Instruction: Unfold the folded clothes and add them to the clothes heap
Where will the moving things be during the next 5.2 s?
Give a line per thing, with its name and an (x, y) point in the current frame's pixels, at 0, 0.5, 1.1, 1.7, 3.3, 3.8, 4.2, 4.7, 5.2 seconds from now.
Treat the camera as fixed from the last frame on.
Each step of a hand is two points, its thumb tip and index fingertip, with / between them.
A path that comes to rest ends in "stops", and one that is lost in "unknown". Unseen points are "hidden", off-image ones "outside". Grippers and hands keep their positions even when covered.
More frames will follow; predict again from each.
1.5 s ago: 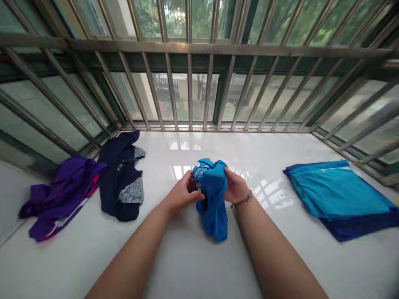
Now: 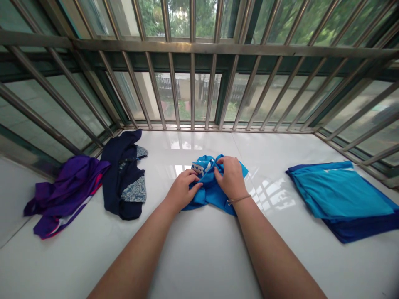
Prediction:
blue T-shirt with white print: (211, 184) (212, 183) (196, 177) (212, 177) (199, 177) (115, 166) (115, 170) stops
turquoise T-shirt with green logo: (341, 193) (341, 193) (341, 193) (341, 193) (341, 193) (341, 193) (341, 193) (345, 192) (270, 180)
left hand: (201, 183)/(202, 182) (205, 185)/(202, 179) (153, 159)/(154, 164) (197, 176)/(188, 162) (190, 178)/(190, 168) (150, 160)/(139, 157) (165, 163)/(164, 163) (155, 167)/(151, 167) (190, 181)/(189, 167)
right hand: (216, 167)/(217, 165) (209, 177)/(200, 169) (213, 169)/(212, 168) (221, 162)/(222, 166) (225, 168)/(215, 171) (294, 172)/(277, 165) (304, 178)/(295, 174) (305, 174)/(298, 176) (222, 178)/(231, 188)

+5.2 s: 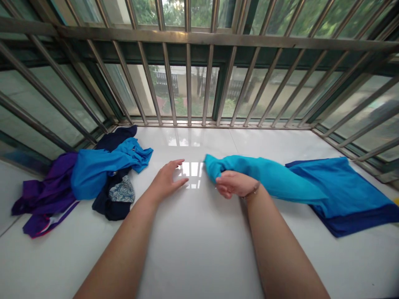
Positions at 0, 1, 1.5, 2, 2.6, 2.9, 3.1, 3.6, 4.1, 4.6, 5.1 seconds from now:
turquoise T-shirt with green logo: (265, 176) (198, 185) (206, 179) (219, 187) (212, 167) (200, 163) (202, 164) (199, 163) (221, 162) (193, 167) (103, 146)
left hand: (185, 178)/(185, 163) (164, 152)/(176, 155) (165, 159)/(168, 153) (178, 166)/(179, 157) (178, 167)/(178, 166) (137, 161)/(137, 162) (156, 158)/(153, 156) (186, 173)/(186, 173) (186, 166)/(183, 162) (185, 172)/(183, 170) (167, 159)/(167, 160)
right hand: (217, 175)/(227, 185) (216, 167)/(208, 177) (230, 161)/(216, 165) (254, 147)/(251, 164) (254, 148)/(246, 149) (258, 156)/(257, 160) (259, 156)/(264, 160) (207, 170)/(205, 165) (250, 147)/(242, 146) (242, 150)/(225, 150) (290, 164)/(284, 163)

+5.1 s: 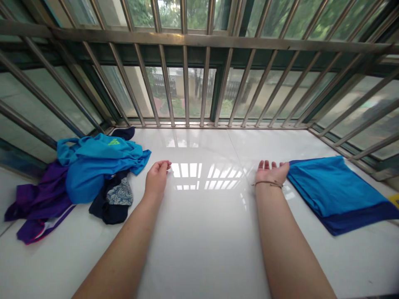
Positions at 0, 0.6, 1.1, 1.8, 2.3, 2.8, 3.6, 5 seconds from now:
blue T-shirt with white print: (332, 184) (322, 180) (224, 175) (207, 174) (207, 175) (204, 175) (204, 176) (218, 171)
left hand: (166, 161)/(165, 162) (172, 163)/(172, 166) (196, 194)/(195, 170) (178, 161)/(187, 165) (176, 162)/(182, 163) (190, 174)/(191, 173) (194, 175)/(189, 178) (161, 156)/(159, 161)
right hand: (287, 164)/(281, 163) (279, 159)/(278, 155) (224, 174)/(213, 176) (206, 179)/(207, 179) (221, 154)/(222, 158) (204, 168)/(205, 172) (207, 166)/(207, 170) (254, 148)/(248, 150)

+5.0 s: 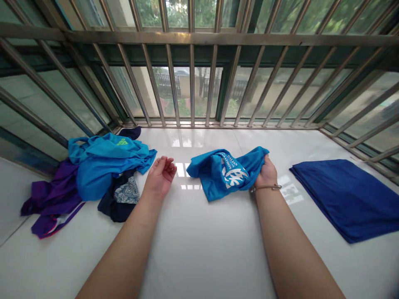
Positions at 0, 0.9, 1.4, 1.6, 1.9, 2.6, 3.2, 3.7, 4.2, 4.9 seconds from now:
blue T-shirt with white print: (226, 172) (225, 182) (221, 183) (214, 176) (213, 181) (212, 183) (224, 173) (212, 202) (211, 198) (131, 163)
left hand: (168, 156)/(166, 160) (204, 178)/(202, 182) (203, 175)/(203, 182) (168, 156)/(183, 160) (164, 156)/(166, 161) (204, 181)/(204, 180) (152, 157)/(154, 162) (207, 189)/(206, 188) (212, 205)/(212, 183) (157, 164)/(131, 153)
right hand: (262, 149)/(255, 150) (237, 157)/(241, 167) (231, 161)/(230, 165) (252, 149)/(252, 154) (264, 156)/(265, 158) (212, 174)/(213, 173) (260, 157)/(261, 155) (232, 177)/(223, 180) (231, 154)/(226, 157) (271, 156)/(266, 156)

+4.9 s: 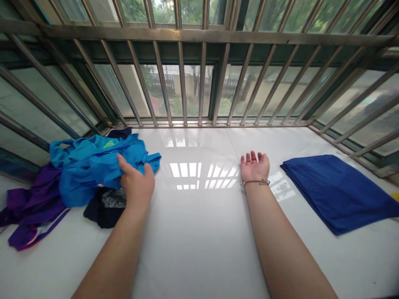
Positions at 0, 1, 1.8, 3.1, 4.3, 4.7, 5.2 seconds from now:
dark blue shirt with striped trim: (335, 190) (335, 190) (342, 191) (266, 175) (196, 165) (200, 161) (200, 205)
left hand: (147, 165)/(119, 155) (163, 163)/(155, 156) (164, 164)/(163, 166) (190, 186)/(191, 170) (154, 160)/(151, 156) (191, 190)/(186, 168) (182, 189)/(185, 197)
right hand: (262, 153)/(257, 153) (283, 160)/(293, 159) (285, 161)/(294, 160) (212, 184)/(201, 184) (212, 166)/(209, 160) (211, 168)/(209, 164) (232, 180)/(220, 173)

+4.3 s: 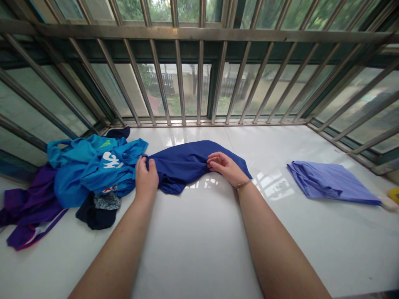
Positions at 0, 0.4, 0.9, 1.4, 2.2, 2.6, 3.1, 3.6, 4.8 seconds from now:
dark blue shirt with striped trim: (193, 164) (198, 160) (197, 203) (191, 198) (202, 172) (196, 167) (194, 166) (195, 160) (118, 154)
left hand: (152, 160)/(149, 156) (189, 189)/(184, 167) (180, 188)/(183, 196) (150, 159)/(144, 149) (168, 163)/(166, 164) (128, 160)/(134, 162) (191, 182)/(189, 169) (165, 161)/(164, 166) (99, 167)/(108, 152)
right hand: (210, 165)/(207, 159) (210, 167)/(207, 163) (229, 178)/(218, 172) (227, 153)/(229, 143) (235, 147)/(231, 151) (250, 148)/(247, 151) (219, 156)/(221, 148) (225, 150)/(226, 151) (238, 146)/(235, 145)

